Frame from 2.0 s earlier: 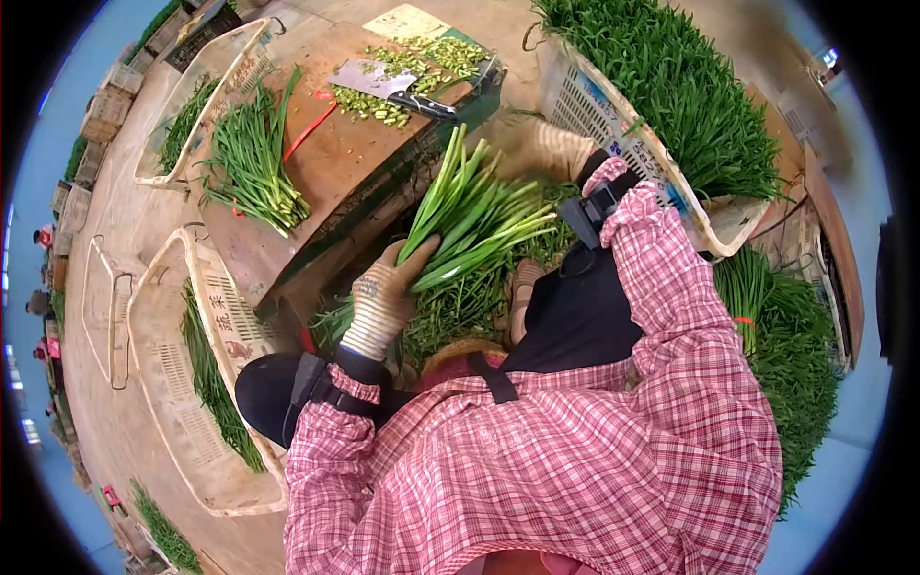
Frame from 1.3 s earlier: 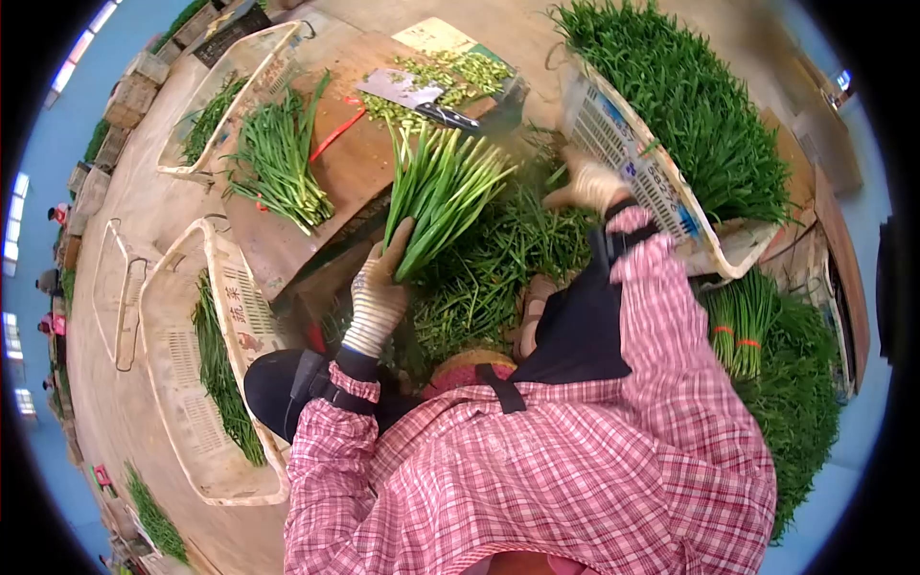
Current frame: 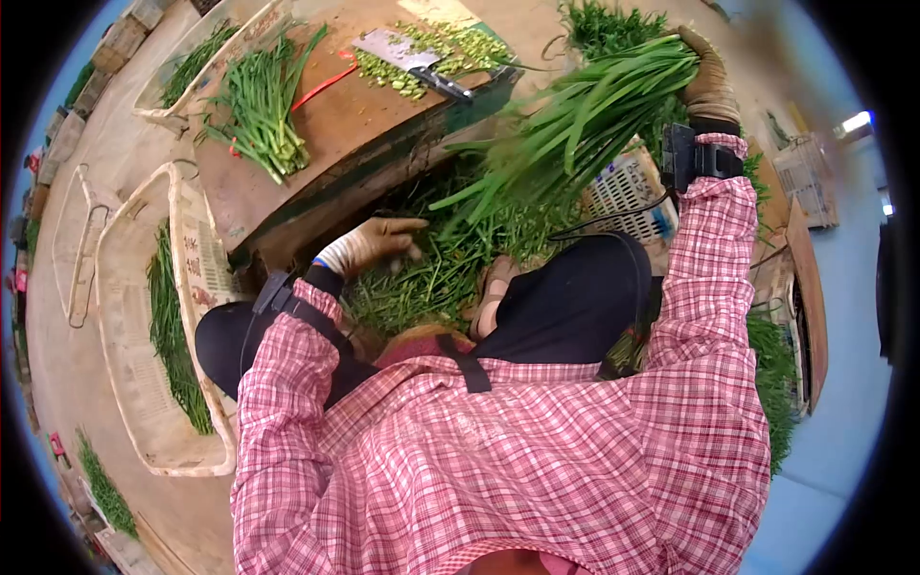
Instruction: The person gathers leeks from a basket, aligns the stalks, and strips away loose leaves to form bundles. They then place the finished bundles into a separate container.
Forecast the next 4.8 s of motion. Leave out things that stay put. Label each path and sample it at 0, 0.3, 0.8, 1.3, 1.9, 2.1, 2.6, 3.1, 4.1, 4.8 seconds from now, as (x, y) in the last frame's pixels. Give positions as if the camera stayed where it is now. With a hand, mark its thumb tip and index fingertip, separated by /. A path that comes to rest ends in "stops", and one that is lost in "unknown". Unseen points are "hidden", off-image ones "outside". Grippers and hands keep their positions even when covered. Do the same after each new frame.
bunch of green leeks: (597, 112) (661, 72) (503, 164) (413, 120) (368, 49) (327, 66) (271, 89) (239, 108) (210, 187) (206, 186)
left hand: (414, 243)/(420, 227) (493, 202)/(539, 227) (519, 212)/(548, 202) (458, 174)/(460, 151) (450, 100)/(447, 86) (402, 73)/(395, 69) (340, 77)/(336, 74) (323, 86)/(313, 77) (265, 153)/(259, 143) (237, 159)/(251, 144)
right hand: (675, 38)/(666, 26) (717, 37)/(720, 9) (476, 330)/(429, 330) (517, 122)/(519, 101) (464, 177)/(473, 126) (467, 183)/(465, 125) (432, 156)/(443, 93) (396, 124)/(402, 116) (382, 145)/(365, 118) (501, 105)/(507, 101)

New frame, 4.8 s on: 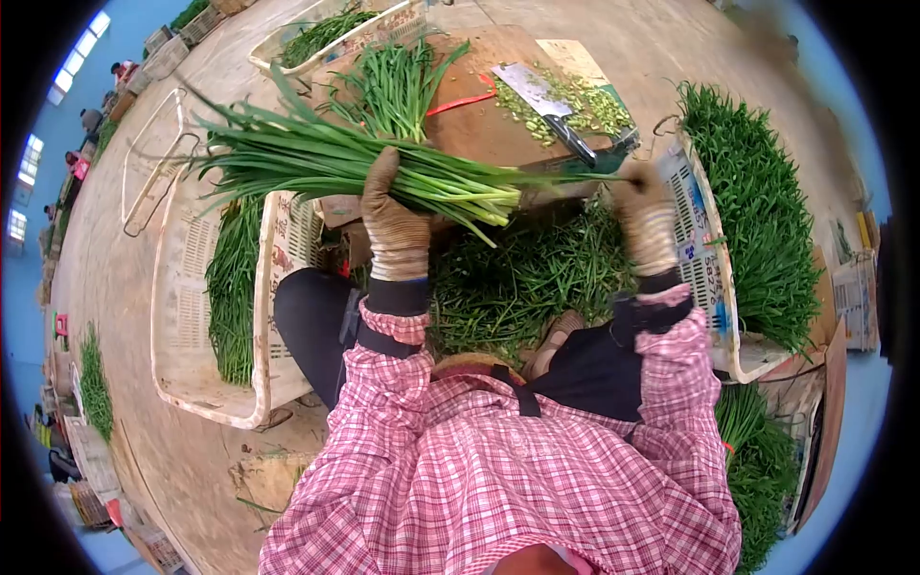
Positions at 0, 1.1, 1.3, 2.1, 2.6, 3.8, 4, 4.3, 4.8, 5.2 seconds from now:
bunch of green leeks: (345, 162) (327, 180) (332, 114) (426, 89) (446, 99) hidden hidden hidden hidden hidden
left hand: (386, 150)/(400, 140) (406, 166)/(411, 163) (409, 140)/(403, 107) (431, 98)/(427, 74) (419, 89)/(415, 66) (402, 163)/(367, 126) (416, 135)/(374, 118) (418, 129)/(385, 115) (239, 187)/(236, 179) (251, 210)/(221, 208)
right hand: (623, 179)/(629, 177) (466, 224)/(462, 167) (457, 173)/(455, 135) (431, 113)/(427, 125) (465, 105)/(479, 115) (469, 123)/(486, 118) (460, 108)/(469, 99) (462, 116)/(471, 105) (498, 120)/(492, 118) (411, 208)/(416, 210)

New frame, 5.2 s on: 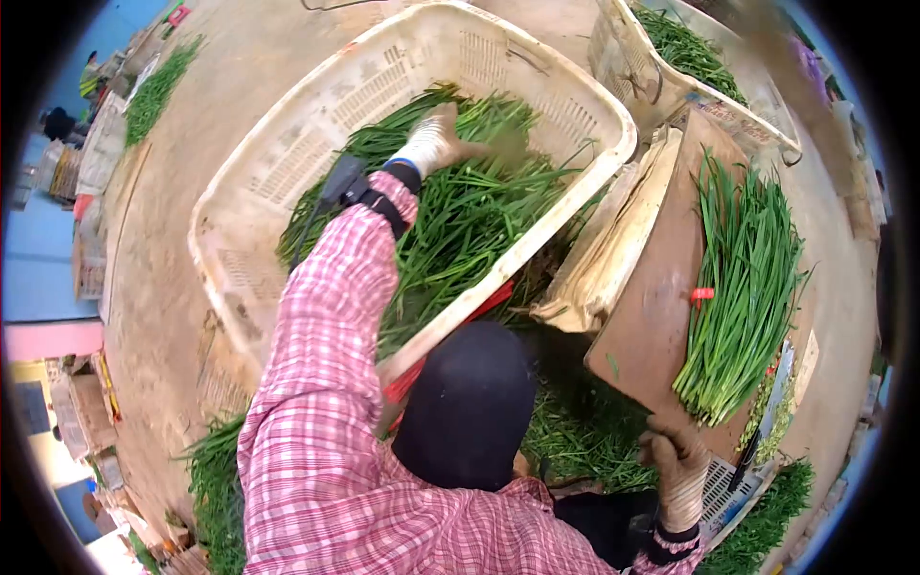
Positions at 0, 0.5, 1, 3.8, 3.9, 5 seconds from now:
bunch of green leeks: hidden (492, 172) (465, 201) hidden (853, 257) (660, 512)
left hand: (485, 148)/(448, 98) (514, 132)/(494, 96) (531, 145)/(520, 127) unknown
right hand: (658, 433)/(653, 421) (655, 409)/(649, 405) (635, 366)/(627, 350) unknown

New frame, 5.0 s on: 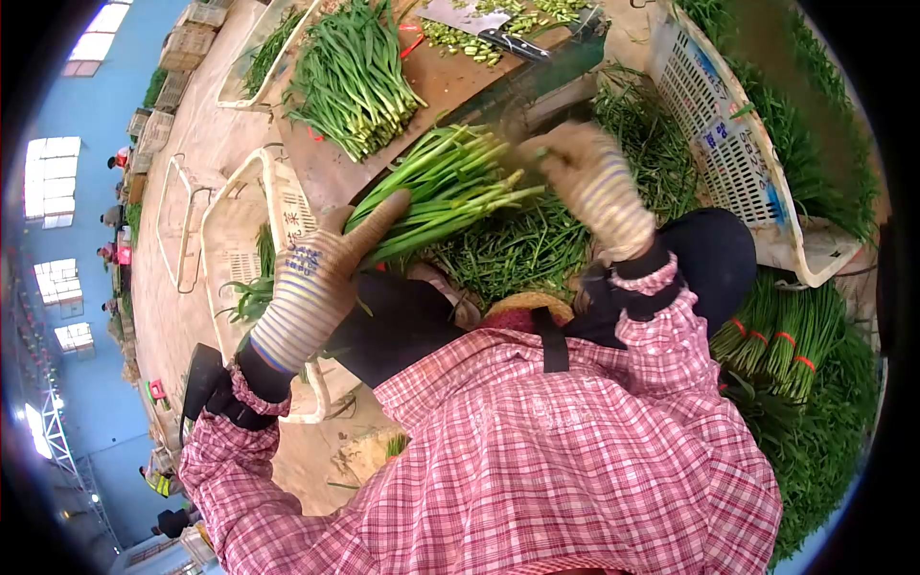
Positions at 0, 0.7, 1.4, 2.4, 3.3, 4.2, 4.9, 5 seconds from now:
bunch of green leeks: (410, 204) (389, 226) (395, 251) (394, 255) (401, 262) (409, 269) (411, 284) (413, 288)
left hand: (355, 257)/(402, 191) (337, 263)/(397, 219) (353, 274)/(408, 248) (349, 282)/(372, 233) (371, 300)/(375, 236) (388, 299)/(393, 239) (393, 329)/(404, 258) (396, 332)/(413, 277)
right hand: (545, 147)/(540, 147) (475, 167)/(487, 162) (490, 201)/(471, 153) (515, 119)/(509, 126) (486, 187)/(500, 180) (514, 207)/(517, 205) (489, 220)/(485, 211) (499, 192)/(496, 181)

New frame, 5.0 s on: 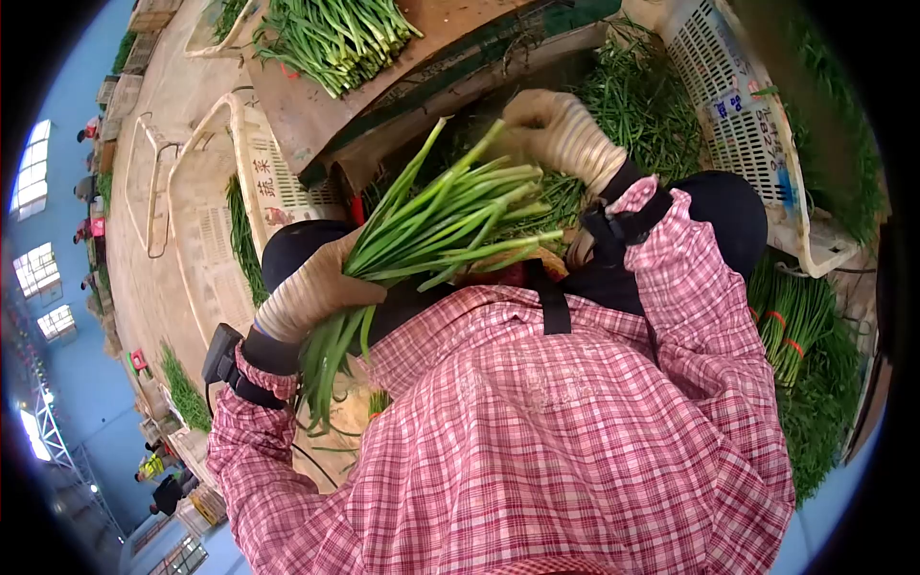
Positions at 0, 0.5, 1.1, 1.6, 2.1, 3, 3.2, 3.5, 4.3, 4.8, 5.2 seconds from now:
bunch of green leeks: (402, 241) (401, 230) (392, 240) (403, 238) (385, 249) (396, 251) (400, 245) (396, 245) (398, 230) (405, 239) (397, 205)
left hand: (384, 294)/(402, 228) (405, 279)/(419, 233) (402, 291)/(414, 246) (406, 296)/(423, 246) (387, 305)/(400, 252) (391, 306)/(400, 255) (394, 305)/(408, 254) (398, 297)/(412, 250) (384, 266)/(413, 245) (386, 280)/(415, 265) (371, 251)/(413, 239)
right hand: (504, 134)/(501, 122) (511, 146)/(513, 136) (533, 113)/(534, 101) (494, 147)/(492, 134) (507, 162)/(500, 154) (581, 116)/(588, 100) (490, 115)/(488, 100) (511, 161)/(500, 139) (529, 108)/(529, 88) (590, 84)/(599, 79) (520, 104)/(517, 76)

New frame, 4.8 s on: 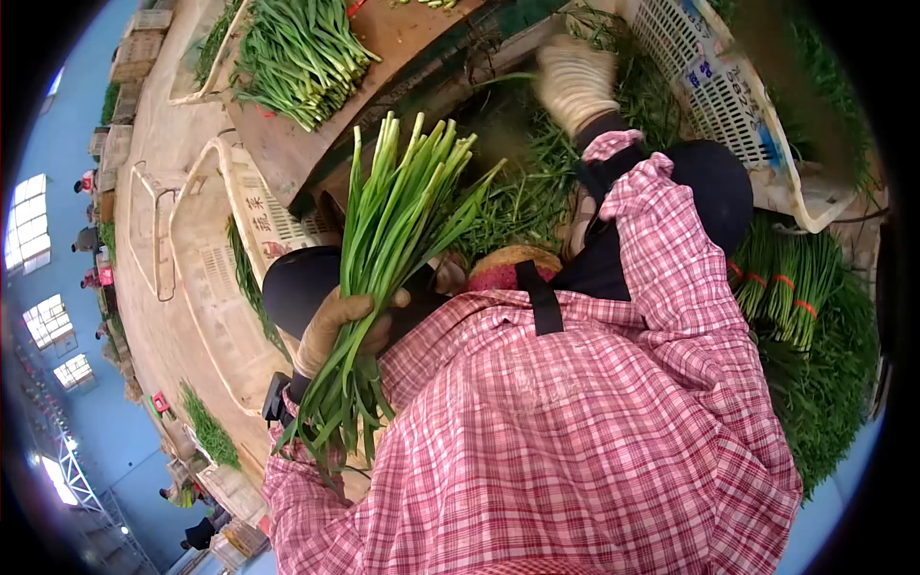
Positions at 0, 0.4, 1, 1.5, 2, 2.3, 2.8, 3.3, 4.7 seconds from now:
bunch of green leeks: (384, 256) (370, 225) (376, 231) (388, 244) (386, 243) (382, 256) (390, 253) (361, 208) (499, 75)
left hand: (368, 297)/(398, 279) (350, 271)/(391, 254) (357, 280)/(394, 270) (369, 285)/(406, 279) (372, 280)/(404, 271) (371, 292)/(399, 268) (375, 290)/(398, 270) (348, 264)/(379, 237) (442, 24)/(457, 17)
right hand: (549, 77)/(558, 70) (476, 110)/(472, 83) (493, 76)/(493, 66) (476, 121)/(456, 119) (470, 133)/(455, 128) (506, 87)/(497, 75) (452, 126)/(440, 116) (522, 109)/(419, 88) outside

